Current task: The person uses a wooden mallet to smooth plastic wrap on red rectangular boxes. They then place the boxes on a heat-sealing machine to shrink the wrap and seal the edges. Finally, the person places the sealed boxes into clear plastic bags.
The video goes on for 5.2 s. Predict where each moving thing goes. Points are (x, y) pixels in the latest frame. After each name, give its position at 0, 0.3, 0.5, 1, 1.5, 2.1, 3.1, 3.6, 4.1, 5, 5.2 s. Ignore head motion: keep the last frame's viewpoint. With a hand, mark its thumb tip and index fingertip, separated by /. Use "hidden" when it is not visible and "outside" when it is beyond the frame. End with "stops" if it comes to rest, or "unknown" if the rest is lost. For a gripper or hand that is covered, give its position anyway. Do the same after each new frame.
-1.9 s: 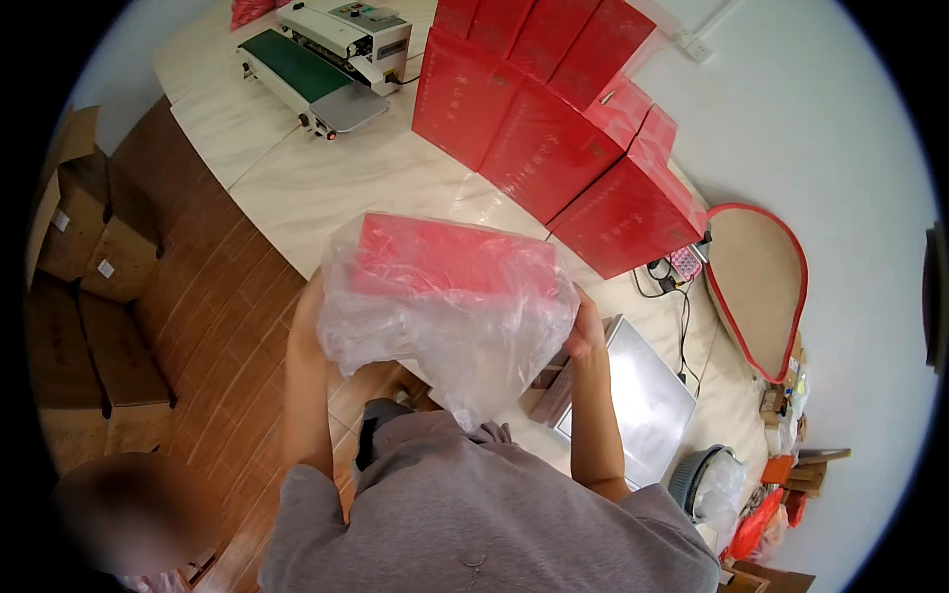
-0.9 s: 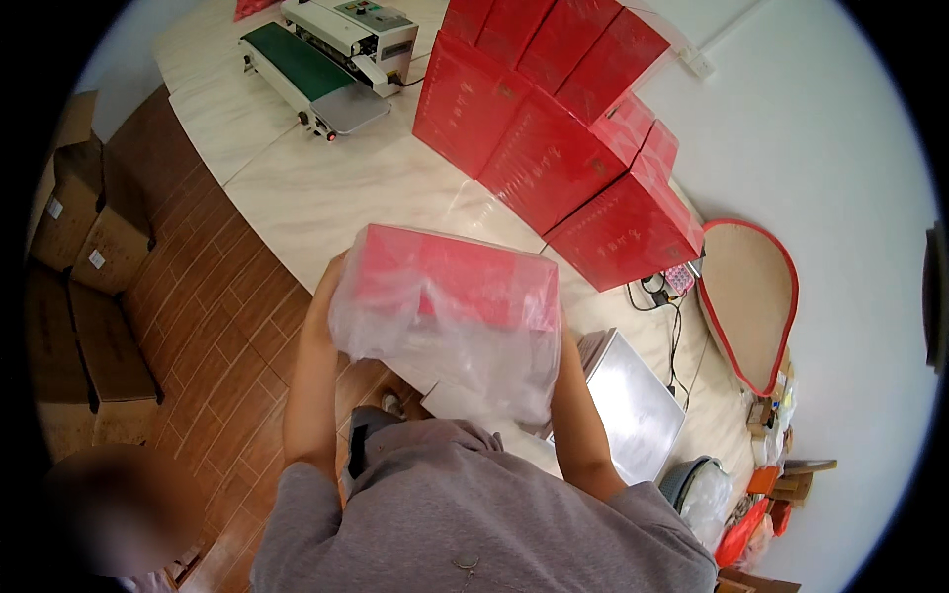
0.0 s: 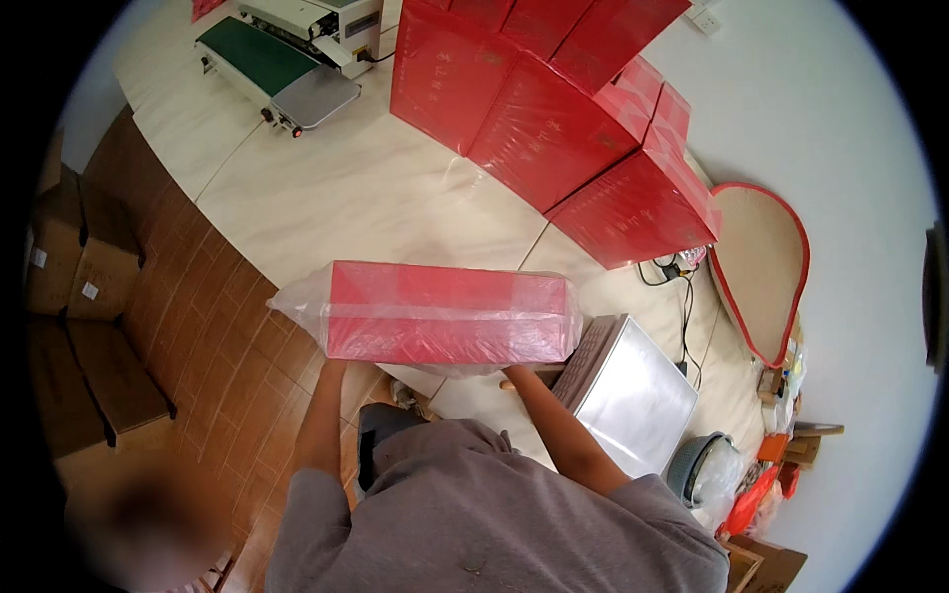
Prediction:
red rectangular box: (448, 316) (444, 318) (441, 284) (444, 364) (433, 255) (433, 269) (433, 269) (463, 262) (235, 179) (175, 100) (179, 102)
clear plastic bag: (437, 317) (435, 322) (440, 290) (439, 343) (414, 237) (423, 257) (418, 257) (476, 264) (272, 199) (176, 95) (179, 102)
left hand: (354, 300)/(363, 297) (366, 348)/(357, 321) (383, 335)/(367, 296) (320, 317)/(356, 311) (319, 292)/(312, 261) (326, 289)/(313, 267) (243, 271)/(232, 267) (385, 330)/(356, 242) (199, 252)/(169, 199) (130, 116)/(112, 114) (148, 158)/(128, 165)
right hand: (484, 329)/(491, 314) (504, 380)/(502, 352) (493, 332)/(494, 304) (548, 288)/(508, 297) (529, 261)/(533, 245) (571, 249)/(581, 228) (600, 250)/(605, 248) (579, 236)/(550, 221) (285, 75)/(276, 84) (258, 73)/(253, 63) (462, 153)/(463, 138)

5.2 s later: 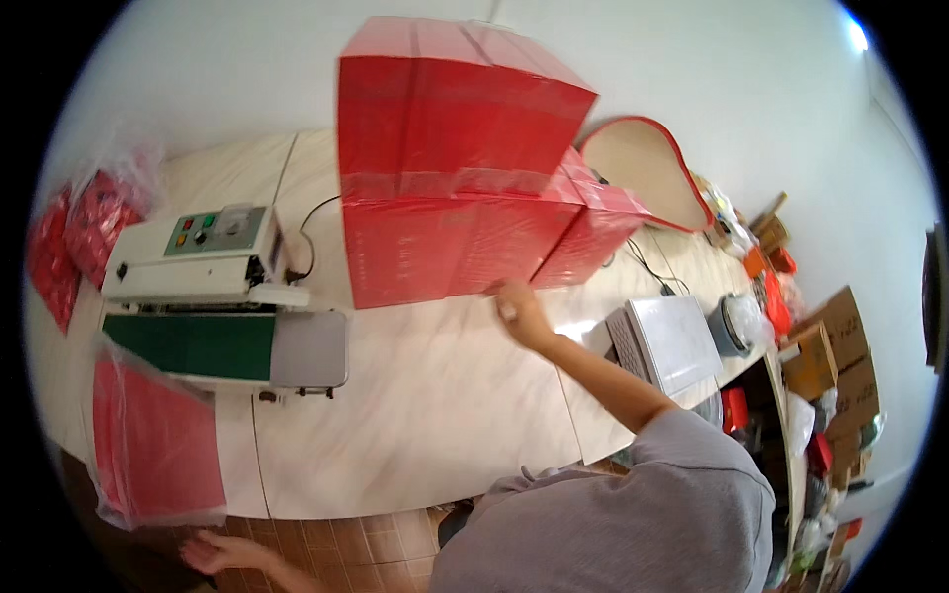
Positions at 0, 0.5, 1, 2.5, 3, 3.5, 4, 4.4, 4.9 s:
red rectangular box: (592, 236) (592, 236) (605, 249) (715, 313) (716, 314) (717, 314) (714, 313) (715, 318) (686, 330)
left hand: (199, 523)/(184, 544) (437, 473)/(421, 464) (552, 414)/(541, 409) (719, 328)/(680, 297) (715, 318)/(683, 295) (712, 319)/(679, 297) (707, 323)/(677, 306) (726, 320)/(687, 298) (652, 367)/(622, 349)
right hand: (497, 306)/(490, 296) (586, 221)/(597, 172) (604, 271)/(602, 222) (755, 306)/(742, 288) (753, 309)/(740, 292) (754, 308)/(741, 293) (761, 300)/(749, 291) (758, 308)/(746, 300) (738, 312)/(718, 302)

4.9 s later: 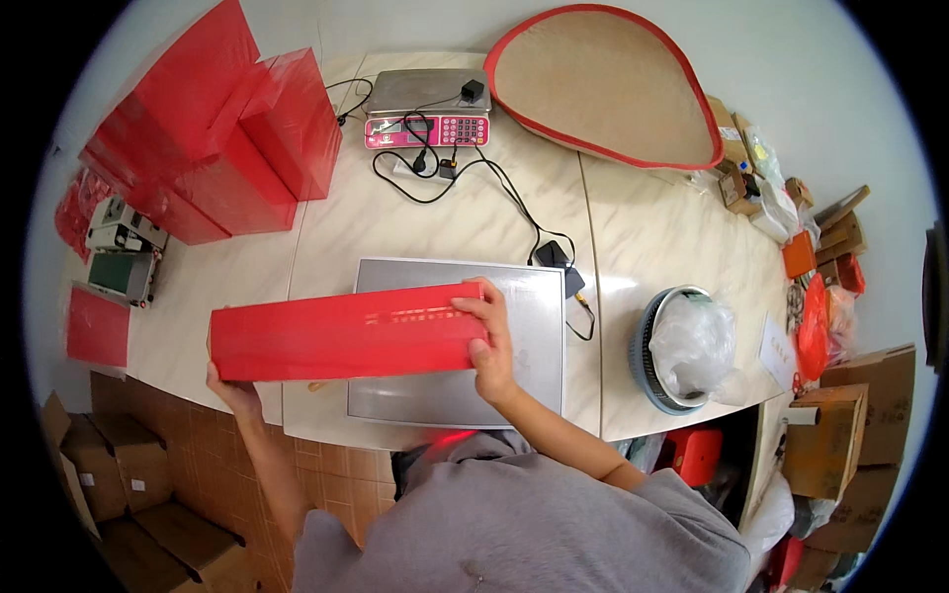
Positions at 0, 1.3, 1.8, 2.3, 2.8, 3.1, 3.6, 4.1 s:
red rectangular box: (350, 334) (332, 310) (303, 284) (444, 266) (452, 280) (449, 284) (453, 280) (431, 271)
left hand: (211, 360)/(220, 326) (268, 344)/(283, 342) (196, 339)/(209, 320) (296, 259)/(304, 209) (308, 260)/(331, 230) (304, 261)/(327, 229) (302, 259)/(322, 226) (269, 255)/(291, 228)
right hand: (481, 343)/(462, 302) (442, 313)/(427, 276) (442, 318)/(441, 273) (513, 341)/(527, 284) (583, 313)/(582, 236) (608, 274)/(596, 204) (610, 274)/(595, 206) (577, 267)/(566, 202)

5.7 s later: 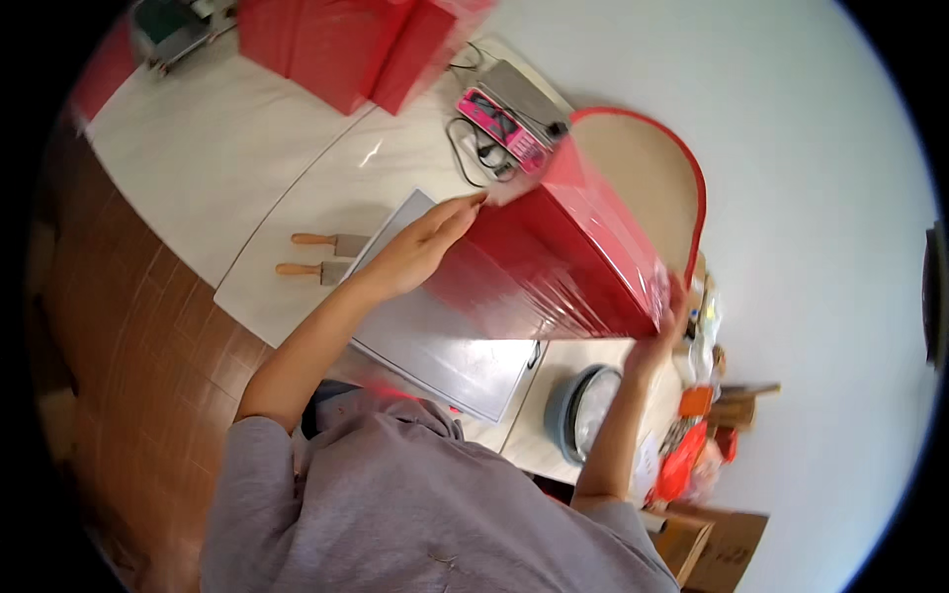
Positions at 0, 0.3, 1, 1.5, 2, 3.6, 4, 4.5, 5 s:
red rectangular box: (556, 252) (530, 251) (526, 268) (514, 285) (519, 294) (515, 296) (410, 237) (440, 179) (535, 266)
left hand: (477, 194)/(484, 171) (350, 235)/(364, 229) (358, 205)/(367, 191) (430, 218)/(420, 162) (357, 193)/(377, 177) (392, 211)/(412, 190) (286, 220)/(294, 228) (290, 98)/(303, 103) (512, 191)/(515, 140)
right hand: (666, 303)/(672, 268) (587, 248)/(623, 171) (615, 354)/(674, 276) (561, 377)/(616, 319) (631, 374)/(623, 332) (612, 378)/(617, 352) (551, 312)/(561, 280) (496, 338)/(536, 289) (498, 352)/(521, 320)

